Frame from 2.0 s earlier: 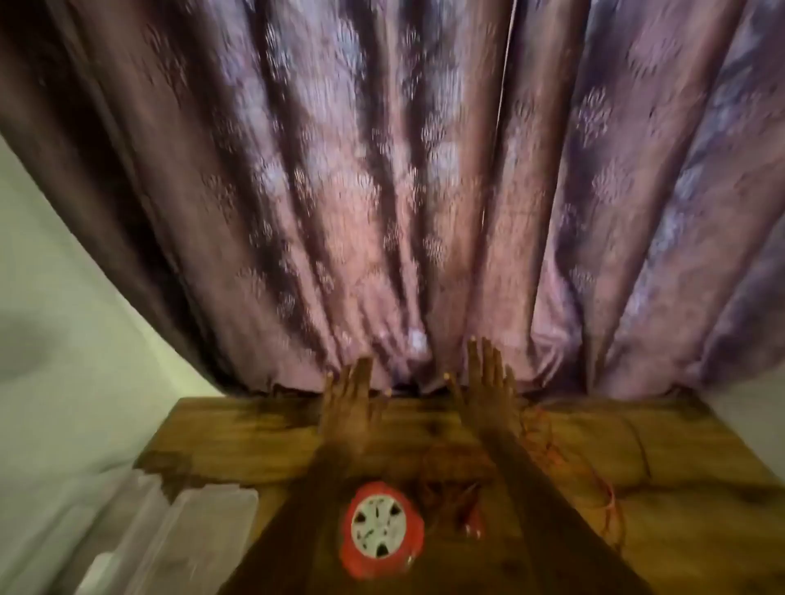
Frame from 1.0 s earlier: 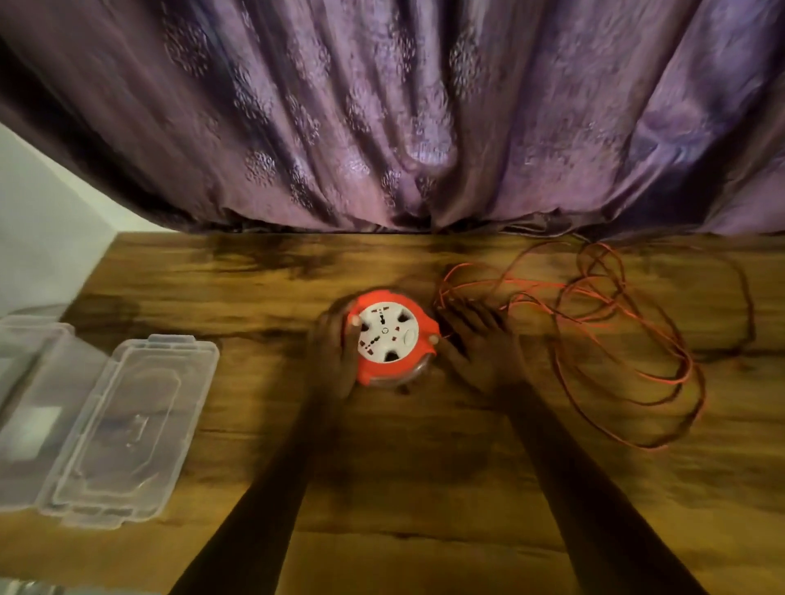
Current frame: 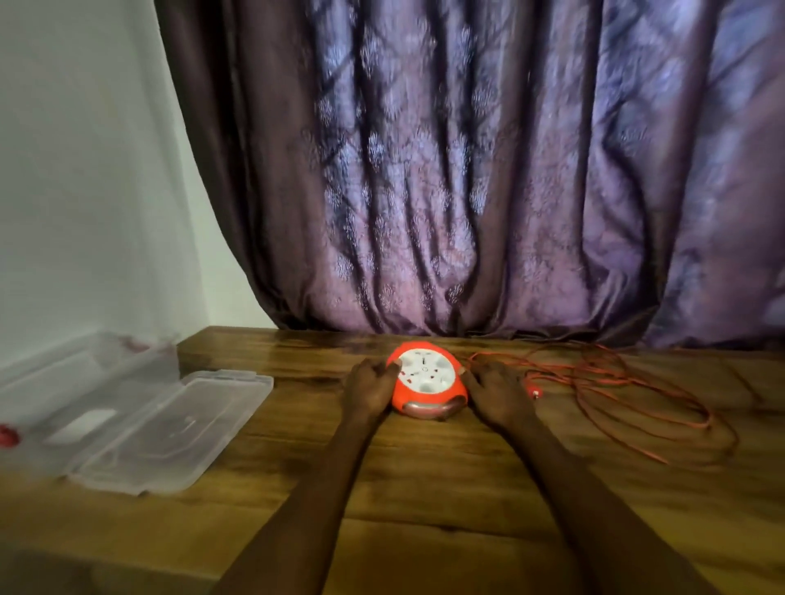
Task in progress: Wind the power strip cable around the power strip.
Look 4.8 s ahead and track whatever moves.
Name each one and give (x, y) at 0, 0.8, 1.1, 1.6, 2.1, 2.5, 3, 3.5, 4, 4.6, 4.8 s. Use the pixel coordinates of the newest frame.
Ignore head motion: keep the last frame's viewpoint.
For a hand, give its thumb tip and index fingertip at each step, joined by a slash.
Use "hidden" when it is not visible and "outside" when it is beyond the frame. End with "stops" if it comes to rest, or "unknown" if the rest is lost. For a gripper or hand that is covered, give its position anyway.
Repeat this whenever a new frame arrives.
round orange and white power strip reel: (427, 379) (444, 323) (449, 317) (469, 316) (453, 321) (449, 332) (472, 326) (439, 329) (443, 335) (456, 323) (440, 331)
left hand: (398, 361)/(391, 366) (415, 333)/(413, 326) (422, 327)/(416, 317) (446, 335)/(435, 317) (422, 330)/(422, 320) (421, 329)/(424, 320) (446, 342)/(438, 324) (405, 327)/(410, 320) (417, 332)/(420, 323) (425, 337)/(418, 321) (408, 331)/(411, 327)
right hand: (463, 370)/(466, 373) (462, 346)/(459, 314) (460, 347)/(446, 310) (458, 319)/(481, 314) (473, 336)/(471, 321) (471, 365)/(437, 337) (468, 316)/(473, 333) (460, 351)/(445, 332) (451, 355)/(432, 327) (473, 314)/(473, 336) (457, 347)/(446, 332)

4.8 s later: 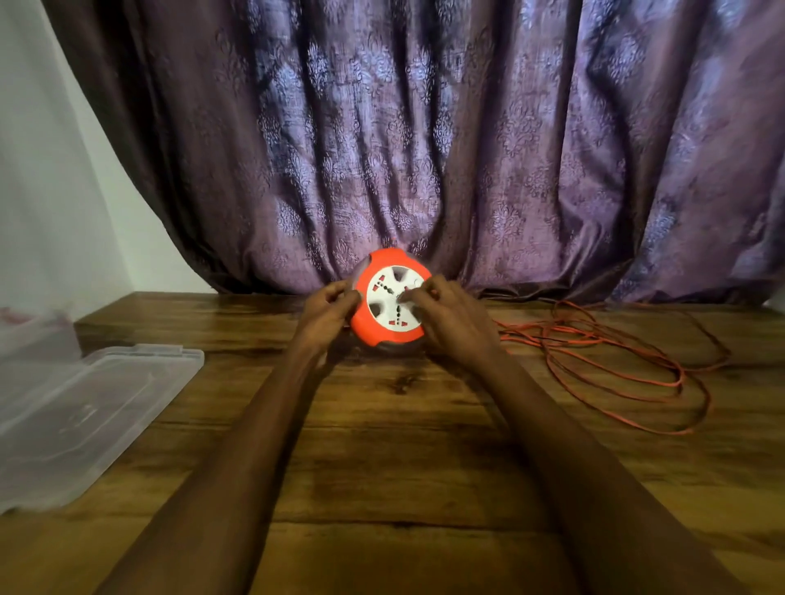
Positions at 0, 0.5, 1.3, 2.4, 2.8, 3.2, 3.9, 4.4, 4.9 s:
round orange and white power strip reel: (391, 298) (409, 302) (383, 313) (388, 314) (401, 305) (432, 301) (388, 315) (432, 306) (391, 311)
left hand: (360, 299)/(365, 293) (384, 308)/(379, 292) (352, 297)/(361, 295) (359, 299)/(367, 297) (371, 306)/(368, 290) (413, 323)/(399, 296) (360, 300)/(366, 299) (410, 322)/(396, 299) (363, 299)/(372, 294)
right hand: (416, 315)/(403, 298) (406, 321)/(412, 279) (404, 333)/(382, 313) (414, 329)/(395, 310) (407, 330)/(403, 288) (436, 284)/(436, 309) (412, 332)/(382, 310) (439, 280)/(446, 312) (418, 333)/(394, 316)

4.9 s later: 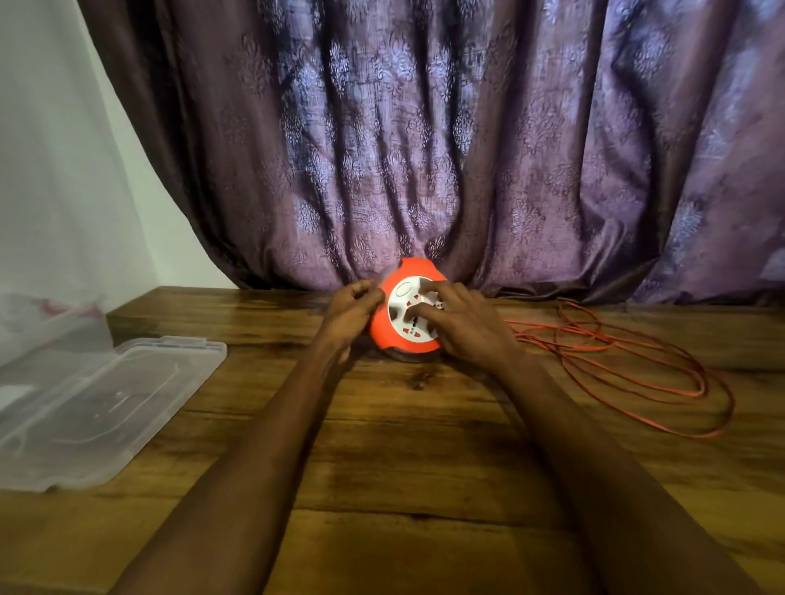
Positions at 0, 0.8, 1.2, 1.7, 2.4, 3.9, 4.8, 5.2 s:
round orange and white power strip reel: (408, 309) (451, 303) (434, 304) (406, 313) (429, 300) (407, 295) (431, 298) (443, 296)
orange power cable with plug: (616, 355) (601, 356) (604, 356) (600, 353) (564, 341) (524, 334) (506, 346) (474, 349)
left hand: (381, 298)/(390, 292) (435, 326)/(421, 298) (406, 311)/(409, 300) (386, 300)/(388, 302) (399, 304)/(400, 293) (380, 288)/(383, 287) (408, 307)/(399, 289) (423, 301)/(410, 286)
right hand: (435, 331)/(411, 315) (459, 286)/(458, 311) (453, 302)/(461, 323) (427, 331)/(399, 304) (446, 295)/(455, 322) (433, 303)/(429, 293) (420, 306)/(441, 271) (431, 288)/(457, 284)

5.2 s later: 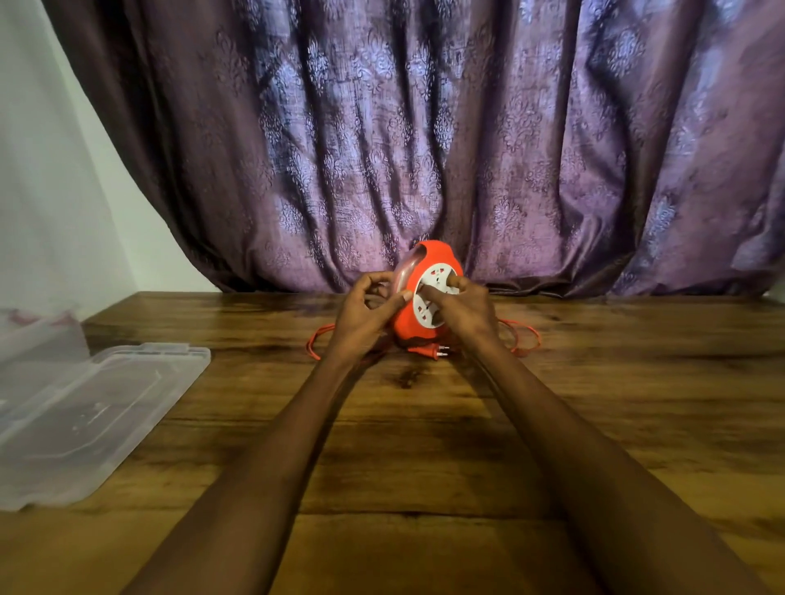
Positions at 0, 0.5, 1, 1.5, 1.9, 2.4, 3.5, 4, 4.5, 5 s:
round orange and white power strip reel: (428, 292) (388, 275) (358, 255) (368, 254) (358, 258) (358, 272) (424, 272) (508, 224) (486, 264) (512, 272)
orange power cable with plug: (460, 343) (405, 348) (401, 339) (407, 338) (417, 320) (417, 344) (411, 365) (399, 356) (369, 359) (351, 350)
left hand: (409, 298)/(395, 283) (359, 280)/(363, 285) (325, 272)/(333, 273) (334, 278)/(345, 279) (320, 276)/(332, 275) (317, 271)/(328, 280) (346, 259)/(389, 278) (416, 337)/(428, 333) (385, 327)/(388, 321) (344, 326)/(342, 326)
right hand: (415, 285)/(441, 280) (414, 293)/(408, 275) (414, 296)/(423, 269) (385, 290)/(419, 257) (465, 252)/(449, 271) (475, 317)/(473, 319) (451, 252)/(448, 277) (537, 231)/(519, 236) (510, 264)/(502, 270) (534, 278)/(524, 287)

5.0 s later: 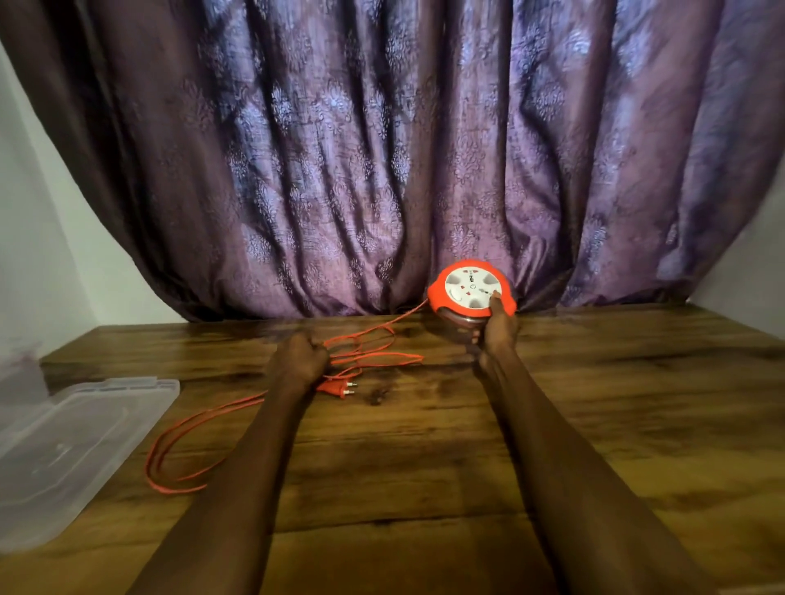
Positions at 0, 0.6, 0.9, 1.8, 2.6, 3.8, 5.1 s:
round orange and white power strip reel: (472, 291) (473, 285) (433, 282) (424, 288) (399, 307) (420, 331) (454, 274)
orange power cable with plug: (325, 371) (324, 366) (317, 369) (289, 365) (281, 384) (300, 362) (322, 371)
left hand: (318, 348)/(316, 349) (328, 335)/(334, 342) (325, 339)/(331, 337) (297, 326)/(306, 312) (286, 361)/(292, 361) (302, 305)/(307, 300) (341, 349)/(332, 359)
right hand: (492, 295)/(484, 303) (493, 292)/(486, 300) (455, 284)/(453, 285) (447, 284)/(445, 291) (422, 298)/(418, 301) (441, 312)/(438, 328) (479, 283)/(465, 290)

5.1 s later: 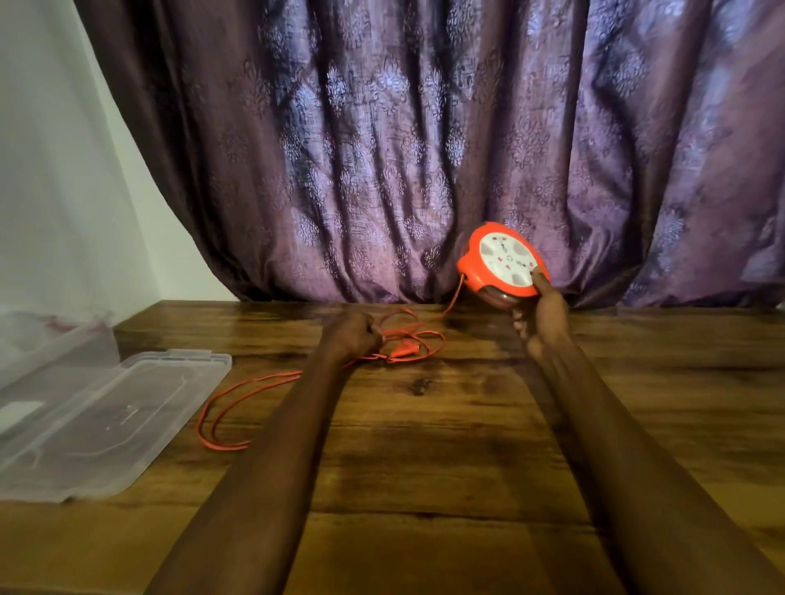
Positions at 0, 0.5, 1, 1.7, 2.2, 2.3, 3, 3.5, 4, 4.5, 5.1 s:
round orange and white power strip reel: (503, 264) (484, 301) (480, 316) (468, 324) (463, 310) (462, 304) (471, 284) (460, 274) (431, 297) (427, 271) (452, 274)
orange power cable with plug: (362, 356) (353, 349) (341, 358) (351, 362) (340, 363) (335, 360) (348, 377) (356, 366) (356, 366) (348, 368) (333, 383)
left hand: (381, 336)/(372, 345) (375, 294)/(378, 306) (343, 310)/(353, 306) (381, 331)/(375, 330) (351, 243)/(361, 242) (345, 234)/(355, 231) (426, 353)/(420, 371) (402, 268)/(409, 276) (396, 294)/(395, 291) (397, 285)/(384, 272) (425, 295)/(411, 273)
right hand: (531, 274)/(515, 281) (513, 295)/(501, 310) (506, 303)/(501, 325) (496, 307)/(490, 325) (490, 300)/(485, 317) (488, 298)/(479, 311) (499, 281)/(489, 291) (491, 263)/(489, 254) (457, 276)/(462, 260) (429, 300)/(432, 259) (462, 262)/(447, 287)

